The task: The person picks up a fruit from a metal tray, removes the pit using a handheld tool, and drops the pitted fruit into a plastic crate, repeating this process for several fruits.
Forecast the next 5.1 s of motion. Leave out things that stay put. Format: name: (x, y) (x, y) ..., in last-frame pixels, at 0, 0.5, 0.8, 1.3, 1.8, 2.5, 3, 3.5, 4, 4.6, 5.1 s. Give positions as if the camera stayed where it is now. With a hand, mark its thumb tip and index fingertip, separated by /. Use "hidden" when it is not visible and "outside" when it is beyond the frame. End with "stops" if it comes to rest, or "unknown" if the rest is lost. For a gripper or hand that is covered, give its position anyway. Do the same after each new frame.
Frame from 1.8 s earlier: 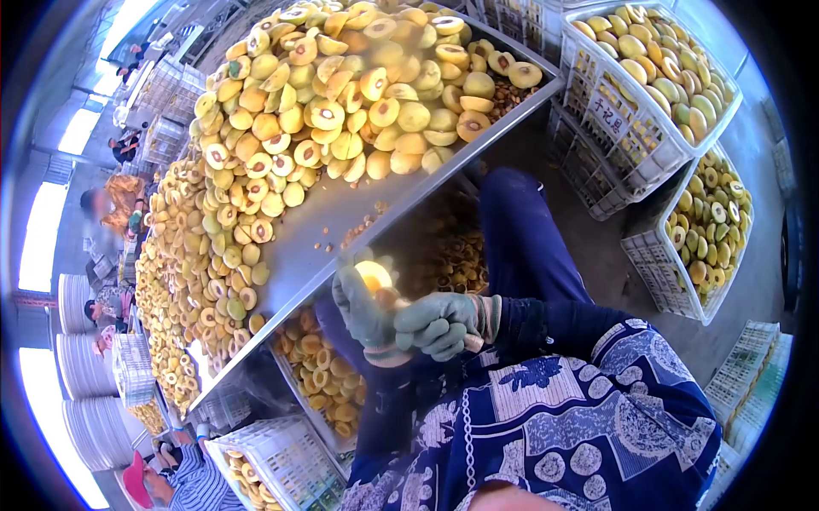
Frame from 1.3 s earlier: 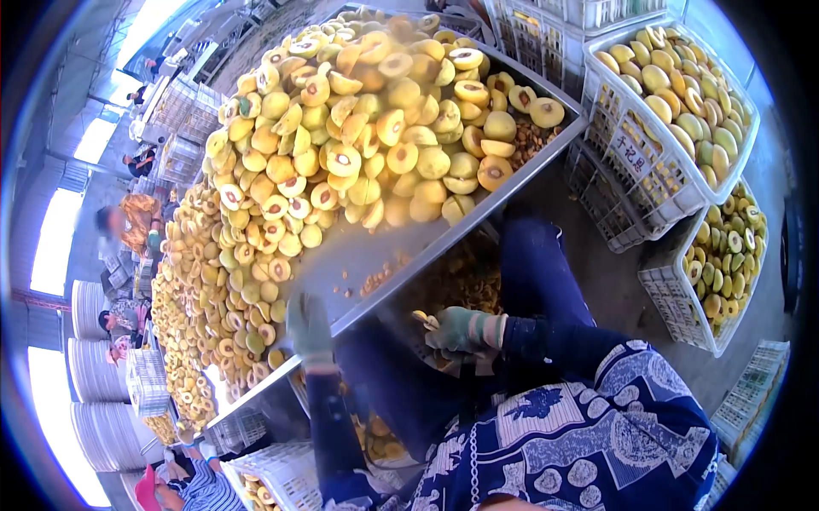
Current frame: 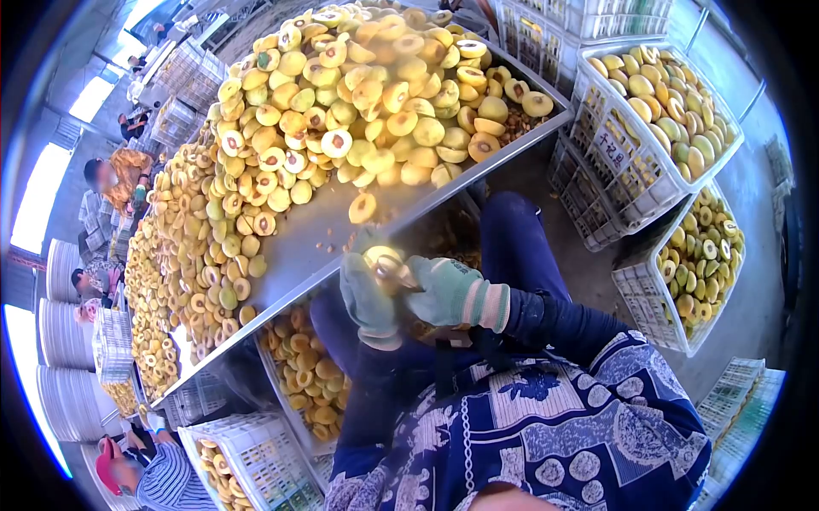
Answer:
metal pitting tool with wooden handle: (407, 276) (412, 283) (421, 288) (422, 304) (402, 316) (415, 285) (403, 248) (402, 289) (408, 313) (417, 292) (447, 247)
yellow peach half: (383, 263) (392, 268) (406, 278) (407, 296) (395, 296) hidden hidden hidden hidden hidden hidden
yellow peach half: (362, 207) (362, 207) (362, 207) (362, 207) (362, 207) (362, 207) (365, 232) (382, 274) (395, 291) hidden hidden
left hand: (349, 256)/(367, 232) (360, 255)/(381, 239) (398, 244)/(408, 243) (387, 273)/(401, 259) (366, 284)/(383, 262) (311, 260)/(302, 252) (367, 226)/(362, 216) (348, 262)/(366, 239) (363, 281)/(379, 256) (291, 354)/(293, 347) (404, 182)/(383, 175)
right hand: (408, 290)/(409, 273) (416, 311)/(415, 318) (415, 307)/(418, 304) (428, 328)/(439, 332) (401, 325)/(420, 338) (410, 306)/(416, 309) (393, 264)/(399, 270) (395, 301)/(394, 283) (407, 338)/(413, 355) (412, 308)/(421, 320) (434, 261)/(442, 274)

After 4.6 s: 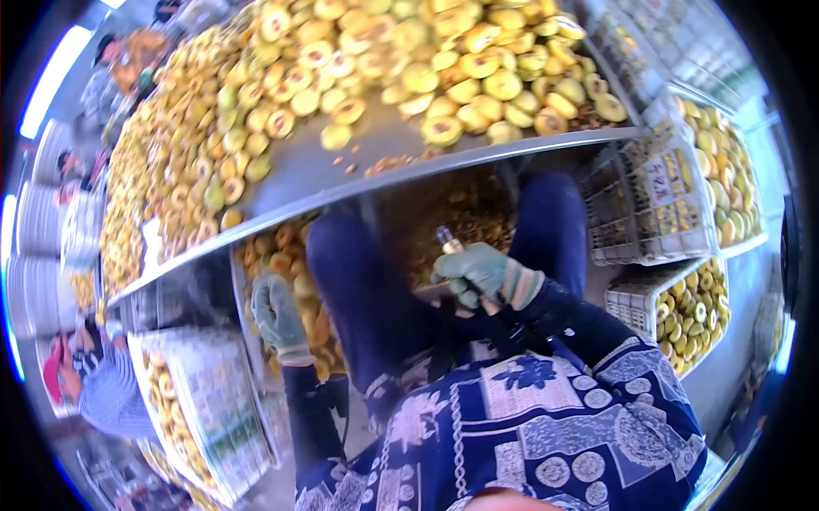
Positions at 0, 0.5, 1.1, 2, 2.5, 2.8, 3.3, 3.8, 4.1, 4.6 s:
metal pitting tool with wooden handle: (450, 245) (495, 208) (466, 204) (443, 240) (441, 245) (435, 251) (459, 268) (454, 251) (448, 235) (438, 201)
yellow peach half: (440, 130) (450, 136) (440, 187) (439, 222) (435, 231) (441, 231) (444, 242) hidden hidden hidden
left hand: (275, 278)/(278, 269) (461, 124)/(436, 110) (420, 156)/(439, 151) (416, 204)/(418, 179) (415, 209)/(418, 189) (418, 207)/(426, 190) (426, 211)/(437, 199) (288, 242)/(292, 230) (312, 162)/(296, 155) (334, 137)/(339, 130)
right hand: (440, 262)/(444, 278) (480, 218)/(481, 235) (460, 215)/(466, 199) (430, 254)/(433, 233) (446, 264)/(446, 253) (432, 266)/(427, 270) (460, 294)/(459, 307) (441, 273)/(444, 291) (439, 252)/(439, 267) (426, 224)/(431, 235)

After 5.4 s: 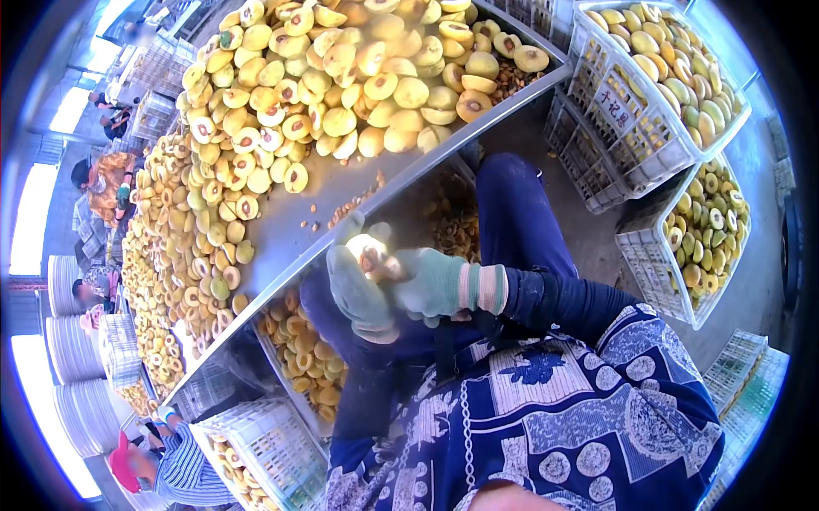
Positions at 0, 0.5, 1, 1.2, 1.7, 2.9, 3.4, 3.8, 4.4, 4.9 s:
metal pitting tool with wooden handle: (390, 267) (392, 297) (394, 293) (398, 266) (403, 227) (405, 278) (414, 292) (399, 302) (406, 259) (425, 215)
yellow peach half: (366, 254) (376, 276) hidden hidden hidden hidden hidden hidden hidden hidden
yellow peach half: (296, 178) (296, 178) (296, 178) (296, 178) (302, 174) (384, 263) (399, 272) (391, 272) hidden hidden
left hand: (336, 247)/(345, 221) (368, 273)/(362, 249) (290, 351)/(280, 339) (279, 322)/(270, 317) (308, 168)/(286, 167) (339, 260)/(359, 230) (366, 250)/(382, 239) (353, 257)/(374, 237) (276, 309)/(279, 312) (356, 135)/(333, 139)
right hand: (387, 284)/(387, 289) (389, 322)/(412, 333) (393, 311)/(402, 322) (392, 285)/(401, 294) (394, 244)/(404, 258) (400, 300)/(406, 296) (418, 317)/(430, 320) (399, 308)/(404, 335) (394, 278)/(400, 290) (411, 229)/(415, 245)

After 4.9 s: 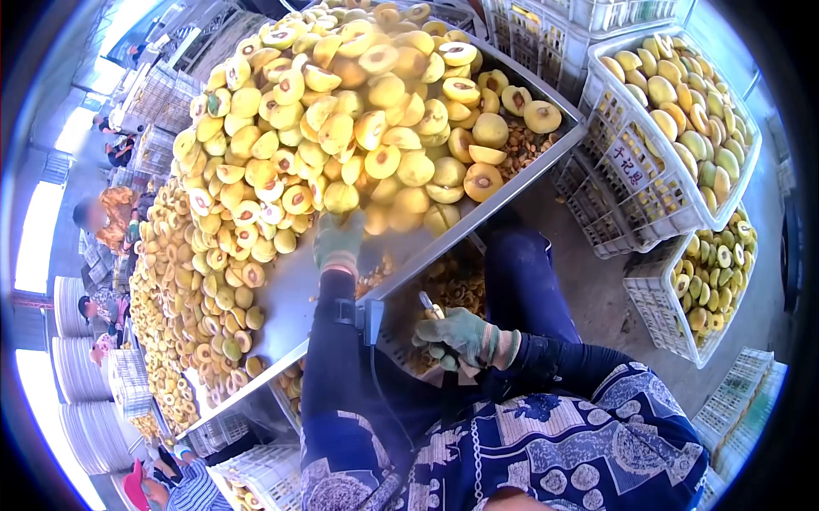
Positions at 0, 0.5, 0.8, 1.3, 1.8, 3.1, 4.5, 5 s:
metal pitting tool with wooden handle: (433, 310) (430, 293) (431, 323) (419, 361) (419, 371) (403, 398) (408, 333) (408, 360)
yellow peach half: (340, 197) (390, 309) (399, 328) (391, 358) (402, 366) (338, 392) hidden hidden
yellow peach half: hidden (350, 224) (350, 224) (350, 224) (350, 224) (350, 224) (382, 325) (388, 342)
left hand: (359, 211)/(336, 211) (407, 325)/(380, 283) (393, 334)/(381, 309) (359, 361)/(374, 320) (384, 357)/(388, 332) (320, 384)/(324, 366) (345, 326)/(353, 284) (365, 346)/(364, 310)
right hand: (419, 327)/(424, 339) (401, 300)/(396, 300) (406, 334)/(403, 327) (411, 375)/(411, 357) (404, 380)/(414, 374) (406, 403)/(408, 426) (402, 355)/(403, 332) (407, 388)/(416, 373)

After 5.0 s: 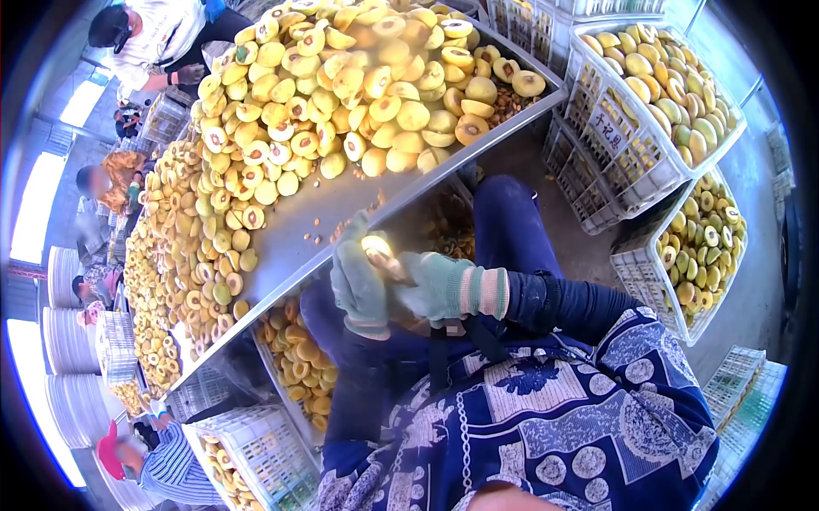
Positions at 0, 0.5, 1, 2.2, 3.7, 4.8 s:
metal pitting tool with wooden handle: (394, 268) (413, 271) (412, 278) (408, 298) (363, 331) (375, 297)
yellow peach half: (376, 252) (394, 266) (396, 270) (396, 279) (378, 293) hidden
left hand: (355, 245)/(357, 220) (389, 237)/(400, 226) (370, 248)/(394, 235) (368, 263)/(386, 245) (337, 292)/(351, 276) (308, 355)/(287, 346)
right hand: (392, 295)/(401, 287) (423, 283)/(413, 275) (414, 297)/(412, 290) (408, 322)/(420, 326) (368, 341)/(376, 360) (374, 313)/(384, 315)

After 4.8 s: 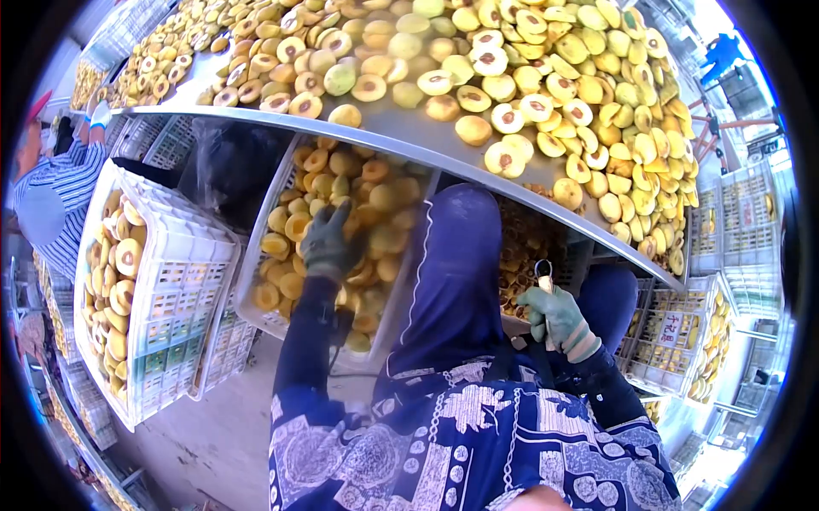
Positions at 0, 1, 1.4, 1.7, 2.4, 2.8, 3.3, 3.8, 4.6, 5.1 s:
metal pitting tool with wooden handle: (545, 282) (532, 286) (542, 283) (550, 282) (589, 277) (592, 281) (583, 283) (591, 293) (613, 317) (569, 284)
yellow peach half: (504, 160) (504, 160) (504, 160) (504, 160) (546, 161) (600, 257) (602, 273) (603, 277) (595, 282) hidden
left hand: (362, 236)/(347, 204) (367, 328)/(365, 314) (390, 250)/(384, 220) (387, 264)/(382, 240) (558, 160)/(539, 146) (597, 222)/(606, 214) (611, 244)/(606, 227) (616, 253)/(607, 229) (608, 251)/(602, 238) (530, 163)/(515, 139)
right hand: (529, 292)/(529, 300) (519, 291)/(519, 302) (529, 288)/(528, 300) (536, 287)/(535, 300) (573, 278)/(567, 285) (585, 290)/(590, 274) (572, 308)/(586, 282) (585, 310)/(586, 283) (607, 329)/(599, 349) (564, 299)/(556, 310)

